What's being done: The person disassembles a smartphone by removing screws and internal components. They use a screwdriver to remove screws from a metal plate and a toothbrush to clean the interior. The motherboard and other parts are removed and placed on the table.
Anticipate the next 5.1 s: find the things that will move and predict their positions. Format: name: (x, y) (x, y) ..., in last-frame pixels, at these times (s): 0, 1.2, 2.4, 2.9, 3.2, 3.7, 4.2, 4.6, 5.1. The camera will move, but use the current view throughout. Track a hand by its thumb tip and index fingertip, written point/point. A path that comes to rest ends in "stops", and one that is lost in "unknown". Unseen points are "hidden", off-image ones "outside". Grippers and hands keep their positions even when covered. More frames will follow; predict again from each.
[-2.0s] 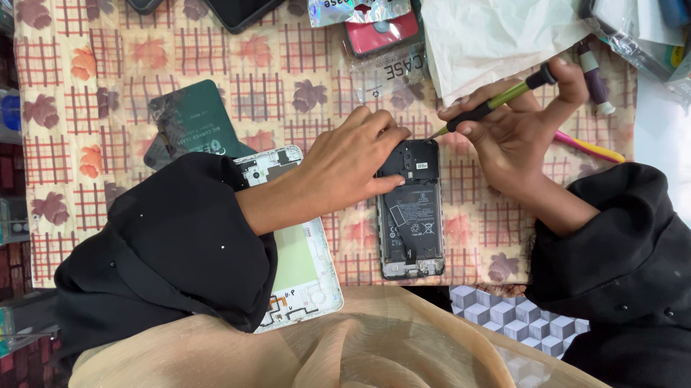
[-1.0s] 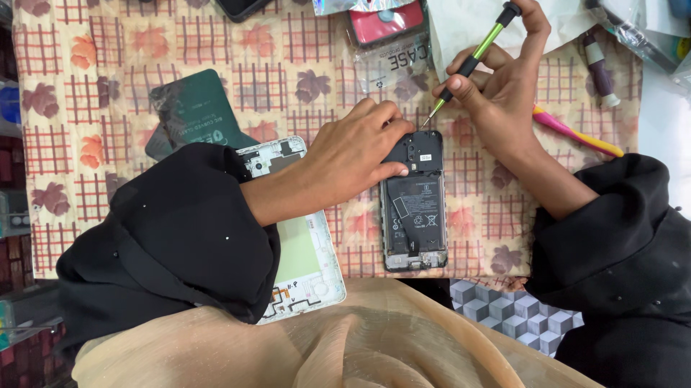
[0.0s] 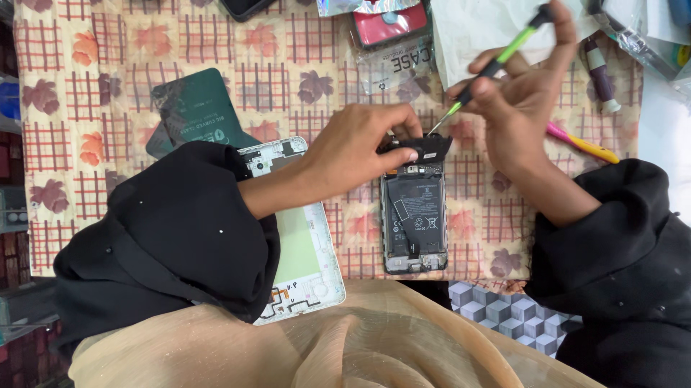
green and black screwdriver: (490, 69) (498, 187) (470, 193) (453, 201) (482, 156) (473, 170) (469, 175) (526, 135) (577, 69)
black motherboard cover plate: (419, 150) (276, 110) stops
phone motherboard: (417, 169) (417, 169) (417, 169) (417, 169) (413, 163) (414, 164) (411, 165) (414, 148) (335, 57)
left hand: (412, 156)/(410, 138) (387, 197)/(417, 164) (374, 205)/(420, 163) (376, 200)/(419, 163) (402, 194)/(414, 139) (400, 194)/(403, 145) (402, 192)/(401, 145) (410, 155)/(409, 141) (336, 65)/(331, 37)
right hand: (475, 84)/(554, 20) (476, 191)/(465, 183) (450, 190)/(447, 180) (432, 196)/(435, 189) (484, 170)/(466, 131) (456, 185)/(445, 152) (443, 188)/(442, 158) (488, 121)/(502, 109) (619, 59)/(570, 57)

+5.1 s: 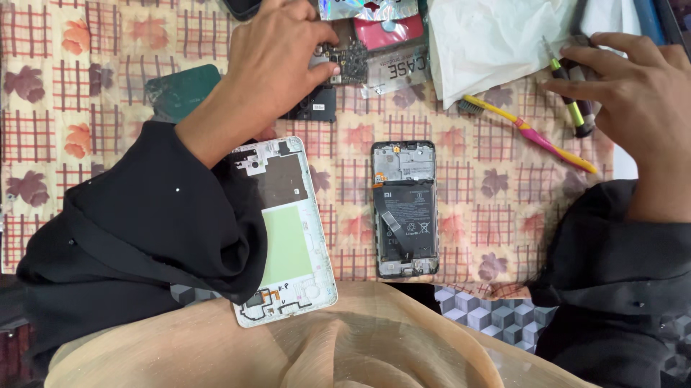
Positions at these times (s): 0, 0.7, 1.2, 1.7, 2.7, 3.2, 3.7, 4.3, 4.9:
phone motherboard: (336, 64) (314, 81) stops
yellow and pink toothbrush: (530, 133) (480, 148) (460, 162) (445, 179) (450, 167) (447, 174) (437, 175) (470, 171) (472, 170)
left hand: (335, 71)/(332, 43) (372, 186)/(387, 140) (366, 188)/(408, 148) (366, 189)/(406, 152) (363, 189)/(400, 145) (365, 186)/(410, 148) stops
right hand: (600, 81)/(556, 76) (510, 153)/(515, 131) (491, 166)/(488, 162) (481, 178)/(471, 178) (483, 179)/(480, 176) (486, 182)/(481, 179) (481, 188)/(474, 179) (514, 188)/(503, 178) (518, 176)/(509, 174)

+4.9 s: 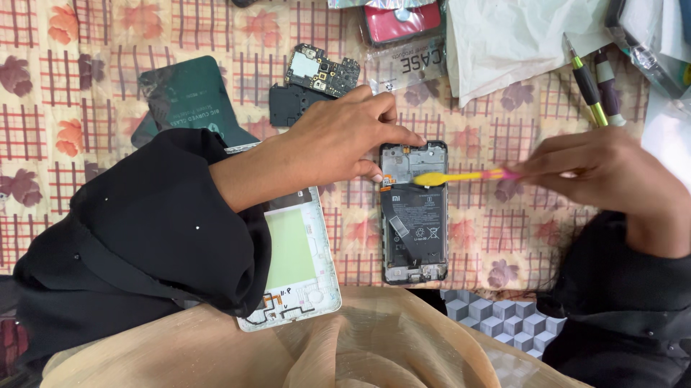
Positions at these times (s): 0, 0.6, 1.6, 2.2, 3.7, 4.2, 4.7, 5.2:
yellow and pink toothbrush: (500, 175) (504, 168) (518, 147) (504, 152) (497, 161) (507, 154) (502, 155) (486, 154)
left hand: (375, 180)/(419, 146) (372, 178)/(419, 145) (374, 180)/(417, 144) (377, 173)/(406, 140) (376, 178)/(388, 146) stops
right hand: (533, 175)/(524, 173) (533, 171)/(527, 169) (544, 153)/(546, 151) (541, 161)/(531, 158) (529, 173)/(523, 167) (537, 167)/(534, 161) (529, 167)/(523, 158) (510, 166)/(503, 163)

